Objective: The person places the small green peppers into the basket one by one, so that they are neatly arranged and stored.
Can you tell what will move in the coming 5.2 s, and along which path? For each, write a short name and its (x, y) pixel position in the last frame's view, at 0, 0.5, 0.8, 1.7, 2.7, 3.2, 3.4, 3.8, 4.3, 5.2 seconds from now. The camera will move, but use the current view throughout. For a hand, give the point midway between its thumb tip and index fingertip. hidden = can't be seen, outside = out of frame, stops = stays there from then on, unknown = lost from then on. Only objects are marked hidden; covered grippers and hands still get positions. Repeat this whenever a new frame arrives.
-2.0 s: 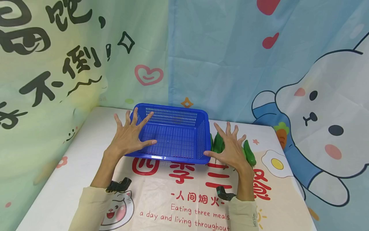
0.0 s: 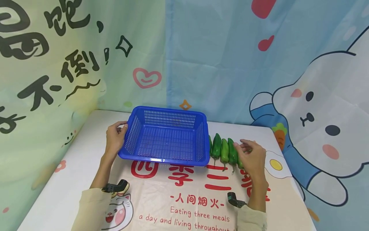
right hand: (240, 141) (247, 142) (251, 143) (256, 146) (253, 150) (252, 152) (251, 152) (251, 151) (251, 151) (254, 151)

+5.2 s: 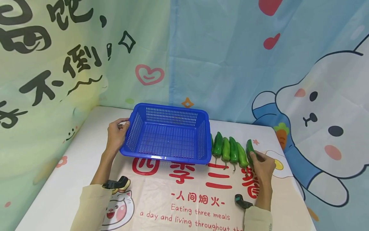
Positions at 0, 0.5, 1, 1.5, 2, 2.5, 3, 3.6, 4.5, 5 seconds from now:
dark green pepper: (250, 151) (253, 148) (252, 146) (252, 143) (244, 140) (235, 138) (229, 136) (226, 133) (218, 131) (211, 129)
right hand: (256, 150) (260, 148) (260, 146) (260, 143) (253, 139) (244, 137) (238, 135) (235, 133) (227, 131) (219, 129)

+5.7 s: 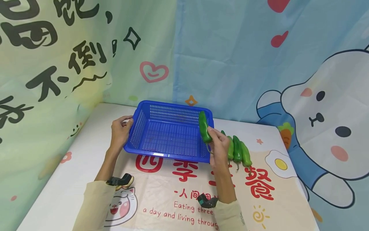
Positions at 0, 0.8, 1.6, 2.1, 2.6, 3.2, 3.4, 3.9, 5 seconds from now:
dark green pepper: (204, 127) (190, 127) (180, 126) (174, 127) (169, 128) (161, 129) (158, 130) (152, 131) (142, 133)
right hand: (212, 127) (198, 126) (188, 125) (181, 125) (176, 126) (168, 127) (165, 127) (159, 128) (151, 130)

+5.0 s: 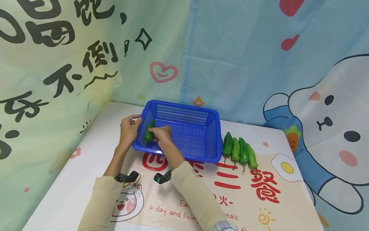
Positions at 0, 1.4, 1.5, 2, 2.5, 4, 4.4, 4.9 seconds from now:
right hand: (158, 129) (167, 131) (169, 130) (174, 128) (178, 127) (215, 126) (228, 129) (244, 134)

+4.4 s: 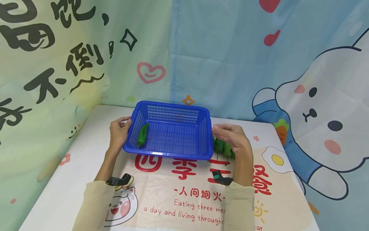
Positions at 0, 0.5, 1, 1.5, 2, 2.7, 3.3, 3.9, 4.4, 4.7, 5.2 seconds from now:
right hand: (218, 126) (234, 130) (242, 134) (247, 137) (253, 141) (251, 147) (248, 147) (247, 147) (247, 147) (248, 147) (250, 146)

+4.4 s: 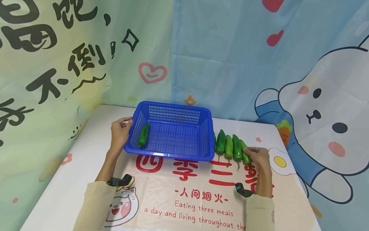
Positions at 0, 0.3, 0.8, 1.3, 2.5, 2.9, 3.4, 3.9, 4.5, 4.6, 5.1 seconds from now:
light green pepper: (246, 153) (246, 153) (247, 151) (246, 149) (244, 144) (239, 143) (235, 142) (231, 141) (226, 137) (223, 135) (211, 129)
right hand: (249, 148) (250, 148) (252, 147) (250, 147) (247, 140) (245, 140) (241, 139) (238, 138) (233, 134) (231, 132) (220, 126)

